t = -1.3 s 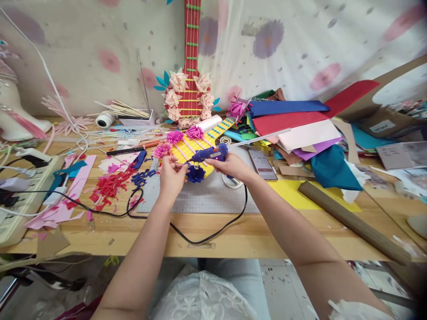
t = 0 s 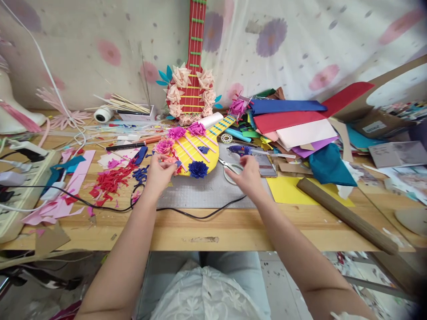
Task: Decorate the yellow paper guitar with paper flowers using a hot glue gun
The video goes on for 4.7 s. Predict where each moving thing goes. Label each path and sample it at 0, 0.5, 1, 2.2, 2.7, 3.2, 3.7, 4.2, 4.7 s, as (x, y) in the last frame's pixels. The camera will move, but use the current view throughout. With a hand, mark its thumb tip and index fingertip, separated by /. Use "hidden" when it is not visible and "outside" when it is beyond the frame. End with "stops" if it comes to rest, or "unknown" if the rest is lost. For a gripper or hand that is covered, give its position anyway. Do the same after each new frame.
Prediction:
small blue paper petal: (179, 164) (178, 166) (189, 173) (195, 168) hidden hidden hidden hidden hidden
left hand: (177, 165)/(167, 158) (176, 168)/(167, 158) (187, 174)/(183, 162) (193, 173)/(190, 164) (193, 174)/(186, 168) (192, 174)/(184, 169) (195, 174)/(186, 170) (198, 186)/(188, 173) (198, 186)/(188, 175)
right hand: (226, 168)/(238, 159) (190, 170)/(189, 152) (195, 167)/(202, 153) (197, 168)/(202, 153) (197, 169)/(202, 155) stops

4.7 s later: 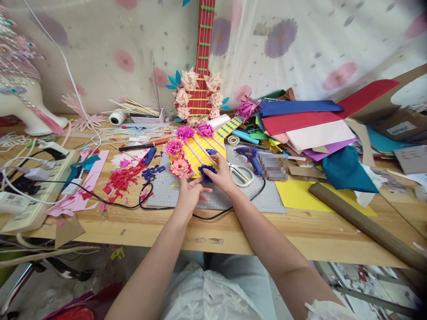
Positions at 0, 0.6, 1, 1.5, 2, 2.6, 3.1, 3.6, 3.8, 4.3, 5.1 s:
blue hot glue gun: (250, 154) (250, 154) (250, 154) (250, 154) (250, 154) (250, 154) (250, 154) (250, 154) (250, 154) (248, 153) (232, 154)
small blue paper petal: hidden hidden hidden (214, 149) (213, 152) (210, 153) (205, 154) (201, 154) (201, 155) stops
left hand: (204, 186)/(194, 175) (194, 184)/(199, 163) (182, 159)/(179, 143) (184, 153)/(186, 139) (209, 156)/(211, 153) (208, 156)/(205, 150) (203, 155)/(198, 149) (198, 154)/(190, 146) (199, 156)/(191, 146) (199, 157)/(191, 148) (202, 157)/(194, 148)
right hand: (204, 169)/(209, 159) (221, 159)/(223, 156) (219, 153)/(218, 148) (219, 150)/(215, 142) (216, 158)/(216, 150) (211, 157)/(215, 149) (212, 156)/(214, 150) (215, 154)/(217, 149) (220, 156)/(222, 153) (244, 159)/(253, 158) (226, 163)/(229, 164)

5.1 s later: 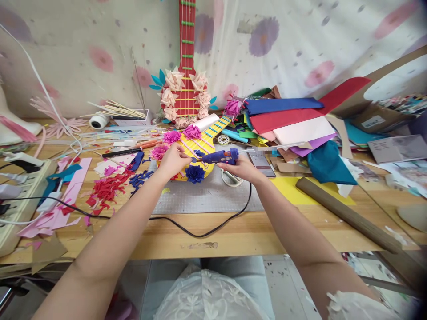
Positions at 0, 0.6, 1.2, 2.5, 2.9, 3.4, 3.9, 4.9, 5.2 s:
blue hot glue gun: (222, 156) (220, 156) (219, 155) (237, 153) stops
small blue paper petal: (193, 160) (192, 160) (192, 160) (199, 160) (208, 157) (210, 157) (199, 161) (195, 167) (195, 168)
left hand: (192, 161)/(183, 152) (190, 161)/(182, 152) (190, 160)/(182, 152) (196, 159)/(192, 147) (203, 161)/(207, 148) (198, 156)/(204, 148) (199, 183)/(204, 174) (195, 183)/(202, 177) (195, 182)/(201, 178)
right hand: (216, 165)/(220, 166) (216, 165)/(219, 165) (215, 164)/(216, 162) (235, 162)/(245, 161) (210, 163)/(214, 152) (212, 157)/(216, 150) (202, 162)/(206, 157) (199, 169)/(203, 161) (200, 172)/(200, 161)

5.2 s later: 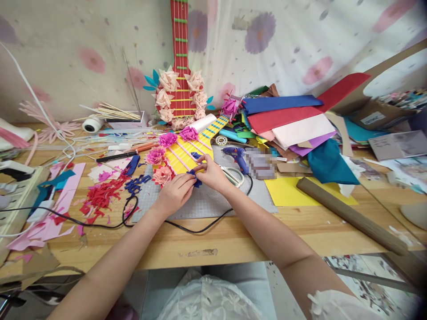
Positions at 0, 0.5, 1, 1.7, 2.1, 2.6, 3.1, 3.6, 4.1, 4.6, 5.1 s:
blue hot glue gun: (235, 154) (235, 154) (235, 154) (235, 154) (236, 154) (230, 155) (224, 157) (223, 158) (221, 156) (230, 153) (234, 153)
small blue paper petal: hidden hidden (199, 158) (190, 161) (192, 160) (194, 156) (194, 157) (194, 158) (192, 160) (194, 159) (197, 157)
left hand: (192, 187)/(199, 182) (192, 187)/(199, 182) (178, 158)/(180, 152) (193, 158)/(184, 150) (192, 161)/(180, 147) (192, 162)/(181, 146) (193, 162)/(181, 147) (191, 163)/(182, 148) (190, 164)/(181, 148) (196, 160)/(183, 147) (198, 159)/(193, 141)
right hand: (198, 175)/(198, 164) (202, 177)/(200, 165) (204, 164)/(204, 155) (211, 165)/(209, 160) (231, 161)/(240, 158) (223, 161)/(225, 168) (217, 164)/(224, 171) (216, 164)/(223, 172) (216, 163)/(222, 169) (224, 159)/(227, 165) (228, 158)/(234, 158)

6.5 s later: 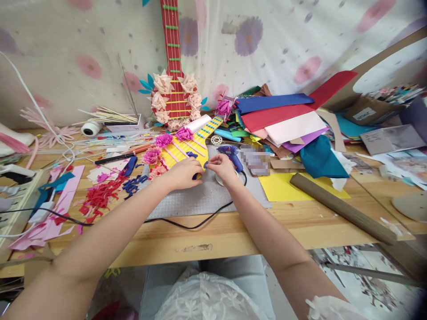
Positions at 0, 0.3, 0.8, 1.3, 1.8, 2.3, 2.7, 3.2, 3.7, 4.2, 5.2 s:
small blue paper petal: (206, 165) (204, 168) (194, 169) (191, 170) (189, 171) hidden hidden hidden hidden hidden hidden
small blue paper petal: (192, 155) (192, 155) (192, 155) (192, 155) (192, 155) (192, 155) (192, 155) (192, 155) (188, 155) (185, 156) (184, 157)
left hand: (201, 182)/(202, 178) (194, 175)/(195, 178) (189, 176)/(190, 177) (186, 178)/(188, 177) (186, 178)/(187, 177) (186, 178)/(188, 177) (186, 177)/(188, 178) (177, 164)/(179, 164) (167, 157)/(167, 152) (180, 160)/(179, 150) (190, 162)/(188, 154)
right hand: (206, 165)/(211, 161) (205, 167)/(204, 165) (196, 170)/(197, 169) (193, 171)/(193, 169) (191, 171)/(191, 171) (192, 165)/(193, 168) (193, 166)/(192, 166) (201, 157)/(201, 156) (200, 156)/(196, 152) (197, 162)/(198, 157) (191, 164)/(194, 157)

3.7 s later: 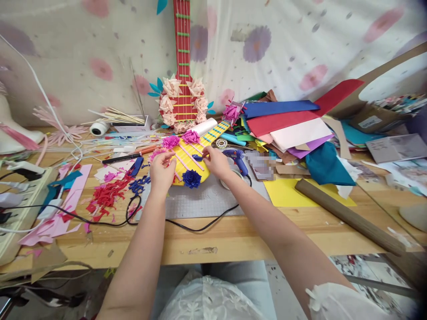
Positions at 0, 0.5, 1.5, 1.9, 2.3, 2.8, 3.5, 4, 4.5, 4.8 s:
blue hot glue gun: (236, 156) (236, 156) (236, 156) (236, 156) (236, 156) (235, 154) (209, 162) (209, 161) (209, 160) (211, 158)
small blue paper petal: (197, 158) (197, 159) (197, 159) (198, 160) (179, 163) (176, 171) (181, 171) stops
left hand: (174, 158)/(175, 154) (186, 162)/(187, 153) (197, 165)/(196, 157) (199, 165)/(192, 158) (177, 162)/(168, 159) (176, 170)/(163, 168) (180, 169)/(167, 166) stops
right hand: (207, 159)/(202, 155) (203, 165)/(204, 159) (199, 167)/(202, 160) (200, 165)/(203, 158) (238, 168)/(246, 167) (230, 159)/(235, 162) (204, 171)/(213, 174) (204, 170)/(212, 172) (204, 169)/(212, 171) (205, 167)/(214, 170)

